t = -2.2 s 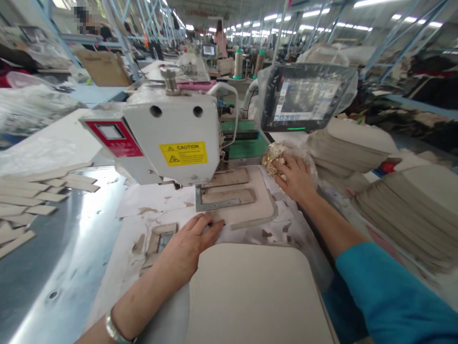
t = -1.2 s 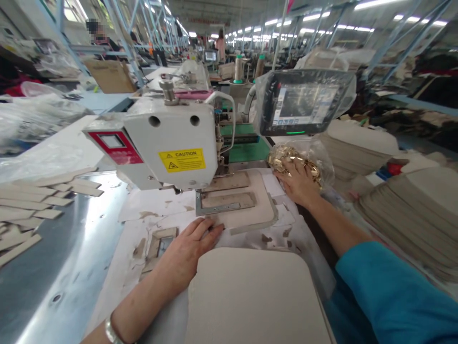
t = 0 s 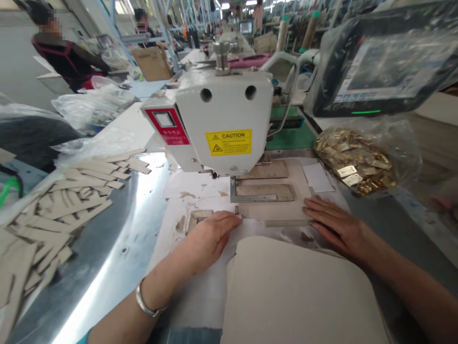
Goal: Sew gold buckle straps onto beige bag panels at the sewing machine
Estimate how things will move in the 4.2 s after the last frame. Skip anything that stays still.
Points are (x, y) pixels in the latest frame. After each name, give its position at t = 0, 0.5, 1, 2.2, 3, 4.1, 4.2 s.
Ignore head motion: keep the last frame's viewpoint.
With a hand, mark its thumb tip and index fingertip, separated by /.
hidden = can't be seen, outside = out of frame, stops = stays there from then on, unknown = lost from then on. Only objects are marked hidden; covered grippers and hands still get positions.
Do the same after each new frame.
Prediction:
left hand: (229, 233)/(246, 226) (241, 239)/(253, 219) (240, 240)/(252, 220) (240, 239)/(253, 224) stops
right hand: (315, 226)/(300, 212) (313, 222)/(301, 208) (313, 221)/(302, 208) (312, 217)/(302, 213) (346, 168)/(349, 156) (333, 207)/(317, 198) (329, 218)/(312, 208)

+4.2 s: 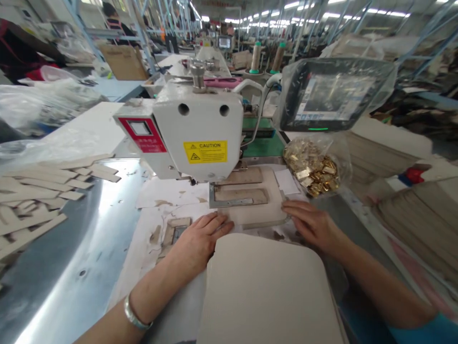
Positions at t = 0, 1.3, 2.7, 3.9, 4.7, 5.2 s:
gold buckle: hidden hidden hidden hidden (309, 209) (286, 200)
left hand: (221, 245)/(234, 230) (225, 241)/(235, 232) (218, 242)/(233, 225) (73, 273)/(92, 259) unknown
right hand: (295, 217)/(282, 209) (291, 219)/(283, 214) (273, 199)/(268, 183) unknown

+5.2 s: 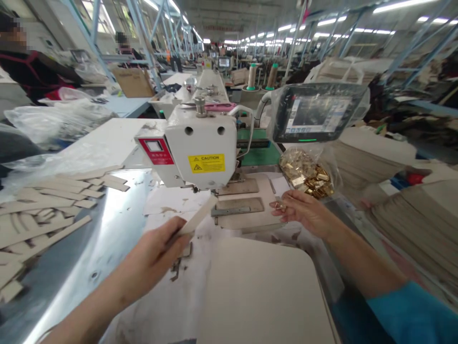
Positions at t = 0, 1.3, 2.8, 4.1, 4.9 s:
beige strap: (195, 219) (251, 209) (250, 209) (244, 201) (236, 195)
gold buckle: (280, 205) (269, 197) (270, 199) (262, 198) (255, 188)
left hand: (189, 233)/(185, 238) (245, 216)/(241, 223) (247, 213)/(242, 215) (252, 202)/(250, 201) (254, 217)/(244, 195)
right hand: (280, 200)/(283, 203) (270, 197)/(272, 198) (271, 200)/(270, 199) (263, 202)/(263, 205) (248, 190)/(256, 194)

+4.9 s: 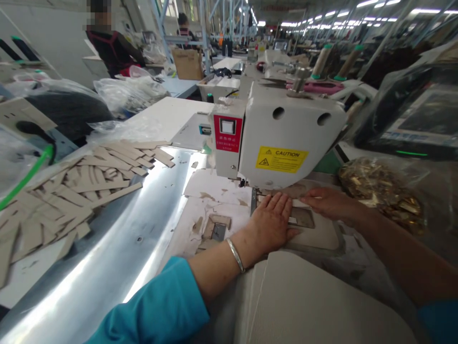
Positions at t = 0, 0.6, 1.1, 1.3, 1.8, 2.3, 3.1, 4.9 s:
gold buckle: (306, 197) (307, 203) (307, 200) (308, 201) (312, 207) (310, 206) hidden hidden
left hand: (301, 231)/(292, 201) (299, 233)/(287, 201) (296, 232)/(282, 199) (291, 232)/(279, 200) (308, 232)/(304, 203) (285, 233)/(275, 202) (300, 228)/(302, 205) (300, 229)/(303, 206)
right hand: (297, 197)/(305, 204) (301, 200)/(305, 208) (298, 199)/(305, 207) (296, 199)/(308, 206) (302, 202)/(316, 209) (301, 204)/(317, 210) unknown

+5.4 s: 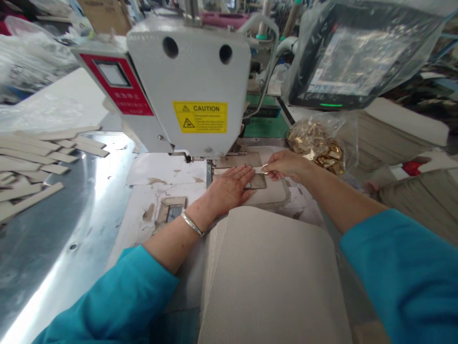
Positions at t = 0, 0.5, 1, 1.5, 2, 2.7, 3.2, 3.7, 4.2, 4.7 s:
beige bag panel: (249, 179) (249, 179) (249, 179) (249, 179) (249, 179) (246, 180) (220, 181) (206, 178) (232, 177) (251, 175)
beige strap: (239, 170) (239, 172) (239, 171) (240, 170) (239, 170) (236, 171) (210, 171) (192, 167) (221, 167) (239, 166)
gold buckle: (266, 170) (264, 170) (265, 169) (265, 170) (265, 169) (262, 170) (237, 170) (218, 166) (245, 165) (264, 166)
left hand: (253, 191)/(254, 171) (259, 189)/(264, 173) (239, 194)/(230, 172) (245, 195)/(230, 173) (231, 193)/(222, 179) (226, 192)/(219, 179) (199, 192)/(194, 180) (181, 189)/(178, 175) (203, 189)/(202, 174) (216, 190)/(216, 178)
right hand: (261, 172)/(268, 167) (263, 172)/(267, 167) (264, 169)/(265, 166) (266, 172)/(261, 172) (267, 171)/(263, 173) (267, 173)/(257, 173) (240, 173)/(233, 175) (227, 169)/(218, 172) (248, 169)/(242, 170) (267, 169)/(262, 168)

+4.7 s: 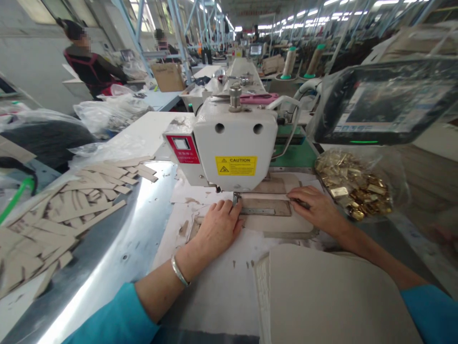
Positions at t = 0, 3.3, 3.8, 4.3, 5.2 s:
beige bag panel: (335, 304) (335, 304) outside (423, 271) (279, 208)
left hand: (241, 220)/(241, 207) (299, 306)/(305, 291) (297, 289)/(310, 278) (307, 333)/(305, 307) (237, 255)/(248, 239)
right hand: (293, 201)/(287, 200) outside/(400, 339) outside/(382, 317) (443, 246)/(437, 251) (295, 192)/(292, 195)

